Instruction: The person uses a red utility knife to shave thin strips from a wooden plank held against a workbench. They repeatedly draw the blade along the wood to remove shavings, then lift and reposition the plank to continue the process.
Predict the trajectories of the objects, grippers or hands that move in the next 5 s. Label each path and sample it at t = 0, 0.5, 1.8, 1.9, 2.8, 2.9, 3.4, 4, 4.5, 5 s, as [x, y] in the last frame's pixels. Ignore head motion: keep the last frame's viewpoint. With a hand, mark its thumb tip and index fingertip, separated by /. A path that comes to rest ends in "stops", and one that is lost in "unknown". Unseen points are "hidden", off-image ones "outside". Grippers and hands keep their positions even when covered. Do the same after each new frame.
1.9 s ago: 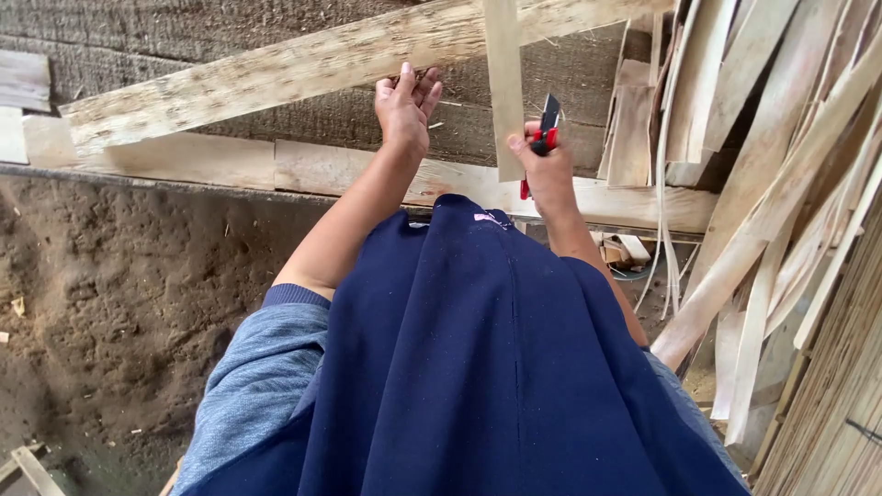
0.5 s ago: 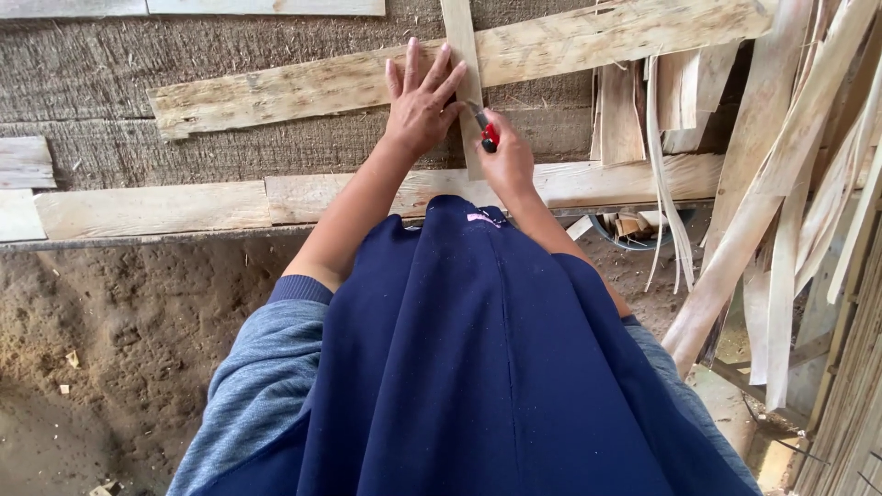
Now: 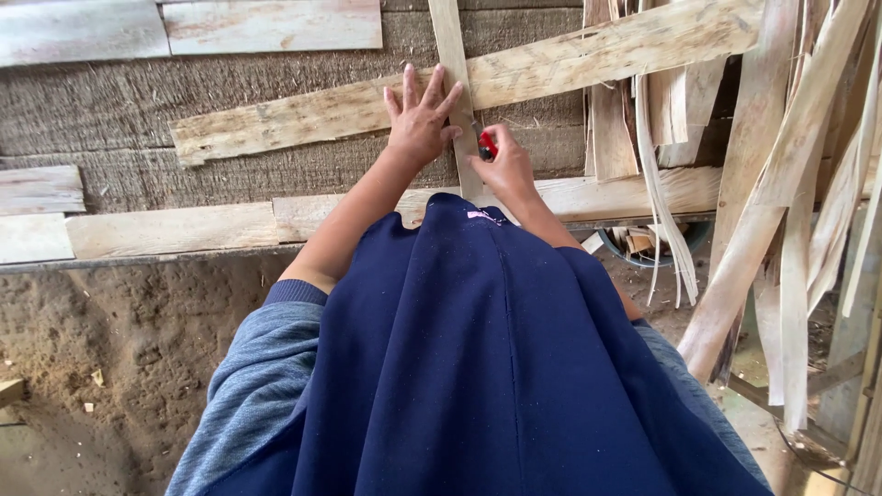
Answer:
red utility knife: [487, 142] [500, 115] [475, 106] [477, 111] [473, 77] [474, 80] [480, 134] [471, 80] [482, 141] [470, 74]
narrow wooden guide strip: [453, 80] [457, 78] [453, 63] [454, 66] [451, 58] [452, 60] [454, 72] [450, 58] [452, 68] [449, 54]
right hand: [467, 160]/[484, 137] [485, 121]/[497, 115] [483, 133]/[488, 109] [483, 140]/[487, 123] [469, 102]/[482, 80] [473, 103]/[483, 88] [494, 168]/[489, 148] [472, 105]/[481, 86] [493, 167]/[492, 150] [477, 99]/[482, 76]

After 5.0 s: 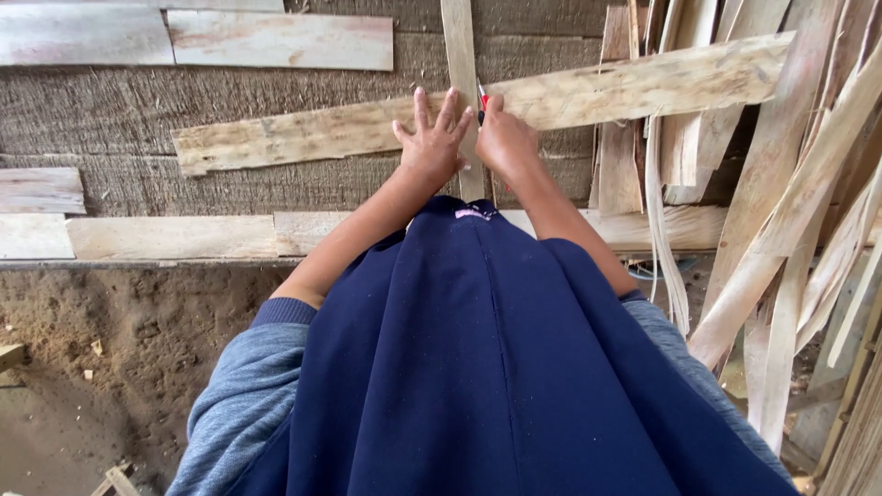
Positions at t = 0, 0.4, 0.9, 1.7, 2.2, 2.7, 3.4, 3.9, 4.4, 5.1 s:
red utility knife: [482, 102] [485, 142] [500, 141] [534, 127] [500, 124] [484, 116] [487, 166] [482, 162] [502, 139] [512, 161]
narrow wooden guide strip: [462, 77] [461, 80] [470, 107] [454, 113] [459, 111] [453, 102] [456, 111] [467, 147] [516, 161] [490, 235]
wide speckled veneer strip: [386, 125] [386, 123] [389, 124] [385, 129] [387, 127] [384, 126] [383, 125] [326, 139] [324, 151] [421, 112]
left hand: [468, 167]/[471, 109] [469, 166]/[472, 104] [471, 167]/[474, 107] [469, 166]/[471, 109] [469, 166]/[471, 109] [467, 166]/[471, 107] [467, 167]/[470, 108] [443, 158]/[467, 106] [403, 143]/[440, 119] [414, 131]/[395, 114]
right hand: [487, 128]/[494, 104] [495, 176]/[496, 158] [488, 149]/[502, 147] [516, 128]/[532, 108] [488, 135]/[505, 132] [471, 134]/[491, 105] [477, 186]/[498, 173] [460, 185]/[490, 168] [495, 150]/[505, 140] [486, 171]/[500, 145]

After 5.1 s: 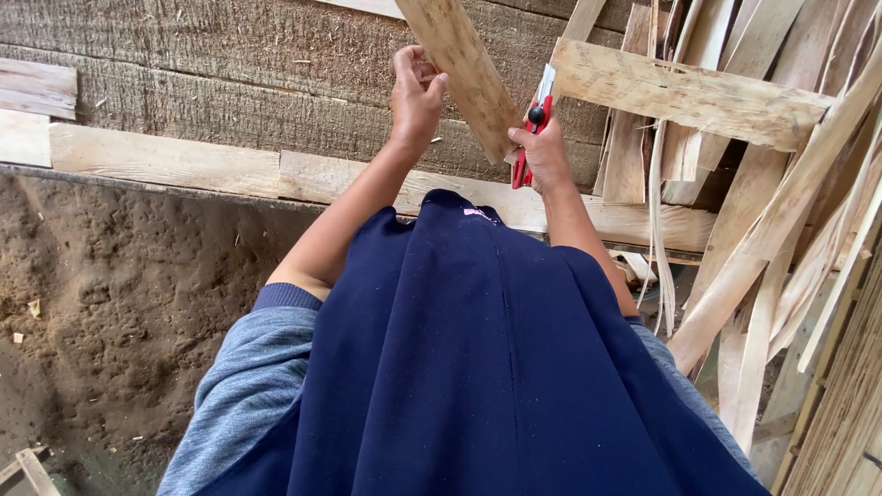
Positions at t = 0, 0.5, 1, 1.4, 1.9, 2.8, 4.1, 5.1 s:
red utility knife: [535, 124] [531, 134] [528, 123] [534, 117] [530, 91] [508, 25] outside outside
narrow wooden guide strip: [577, 28] [577, 28] [577, 28] [577, 28] [574, 27] outside outside outside
wide speckled veneer strip: [455, 58] [473, 62] [495, 68] [486, 71] [475, 70] [478, 29] outside outside
left hand: [445, 76]/[430, 54] [454, 75]/[450, 60] [500, 70]/[503, 59] [455, 114]/[469, 72] [448, 101]/[460, 91] [464, 3]/outside outside outside
right hand: [508, 129]/[524, 107] [511, 143]/[528, 137] [504, 128]/[513, 131] [512, 124]/[528, 125] [517, 116]/[553, 88] [491, 45]/[522, 2] [473, 11]/outside outside

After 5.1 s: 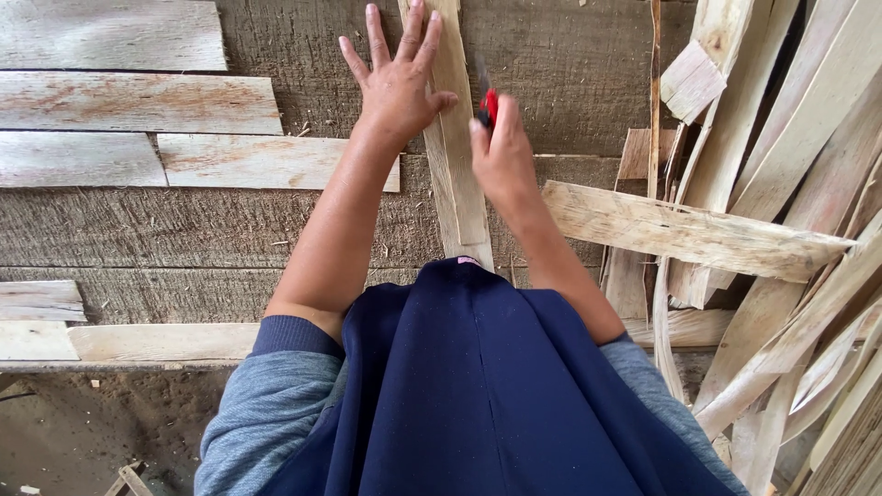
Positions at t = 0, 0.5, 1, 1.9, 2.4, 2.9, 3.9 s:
red utility knife: [488, 107] [462, 6] [460, 49] [471, 49] [470, 67] [471, 43] [465, 30]
left hand: [456, 99]/[436, 13] [454, 106]/[437, 13] [450, 104]/[434, 11] [442, 88]/[434, 23] [431, 93]/[438, 40] [440, 104]/[437, 46] [448, 117]/[441, 25]
right hand: [476, 124]/[492, 107] [448, 37]/[474, 13] [461, 85]/[469, 71] [455, 78]/[477, 57] [454, 92]/[476, 82] [467, 72]/[482, 57] [462, 62]/[475, 47]

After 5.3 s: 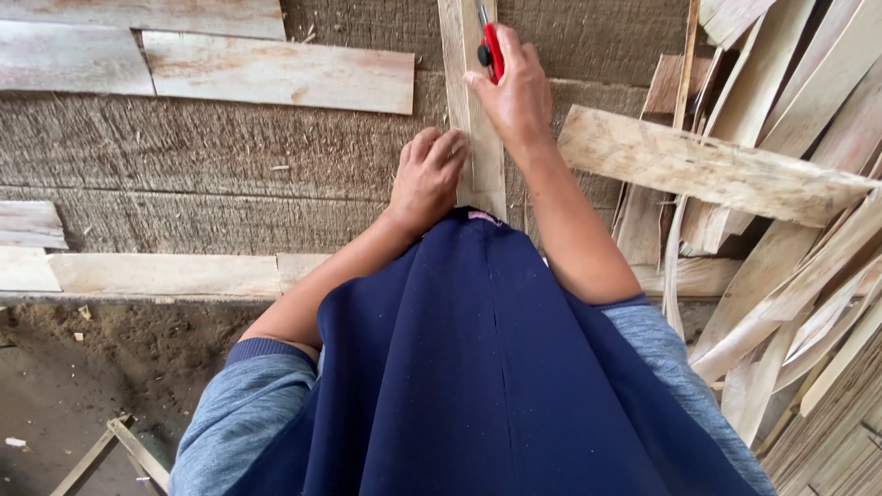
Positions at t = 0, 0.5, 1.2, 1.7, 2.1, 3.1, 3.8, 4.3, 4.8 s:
red utility knife: [491, 51] [489, 47] [490, 41] [491, 45] [491, 49] [503, 64] [501, 62] [500, 55] [519, 37]
narrow wooden guide strip: [481, 110] [479, 118] [481, 109] [482, 109] [480, 110] [485, 116] [483, 113] [484, 102] [485, 76]
wide speckled veneer strip: [459, 107] [458, 112] [459, 98] [458, 97] [460, 97] [467, 154] [466, 151] [468, 139] [468, 128]
left hand: [453, 168]/[467, 143] [482, 194]/[482, 150] [478, 182]/[478, 142] [479, 184]/[478, 144] [479, 185]/[479, 144] [464, 142]/[473, 118] [464, 136]/[475, 105] [466, 125]/[475, 102] [478, 100]/[472, 8]
right hand: [471, 80]/[498, 33] [468, 74]/[502, 24] [463, 73]/[502, 26] [460, 72]/[503, 23] [460, 72]/[503, 24] [498, 95]/[496, 63] [499, 96]/[498, 53] [498, 97]/[506, 25] [501, 62]/[519, 16]

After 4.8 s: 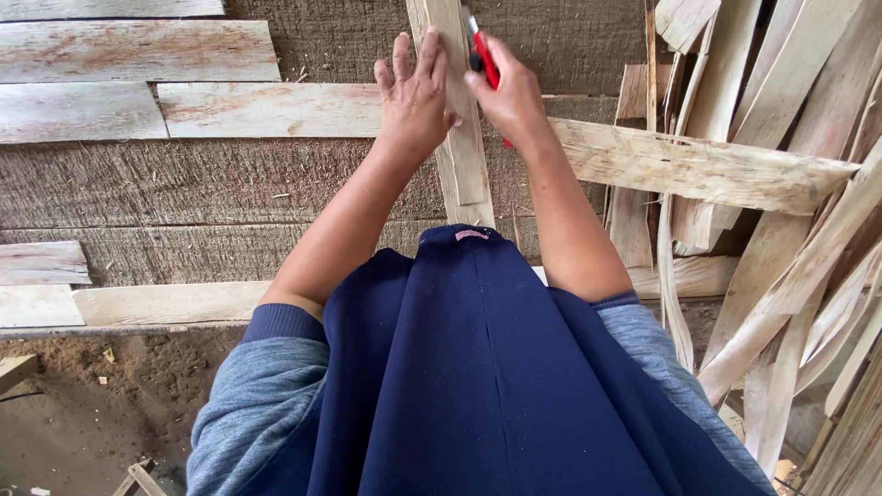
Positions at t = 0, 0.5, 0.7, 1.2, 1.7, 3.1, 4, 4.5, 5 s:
red utility knife: [484, 58] outside outside [465, 41] [474, 92] [475, 92] [466, 40] [467, 70] [474, 111]
narrow wooden guide strip: [459, 96] [457, 83] [454, 89] [457, 97] [461, 100] [462, 106] [459, 101] [460, 105] [463, 115]
left hand: [455, 118]/[441, 38] [460, 136]/[455, 45] [464, 141]/[454, 45] [459, 137]/[454, 44] [472, 128]/[454, 41] [463, 128]/[456, 44] [462, 139]/[456, 44] [444, 119]/[452, 45] [459, 142]/[454, 48]
right hand: [469, 81]/[482, 41] [461, 4]/outside [460, 21]/outside [468, 77]/[480, 17] [477, 126]/[488, 74] [476, 127]/[488, 73] [467, 68]/[474, 14] [471, 105]/[483, 49] [484, 143]/[487, 92]

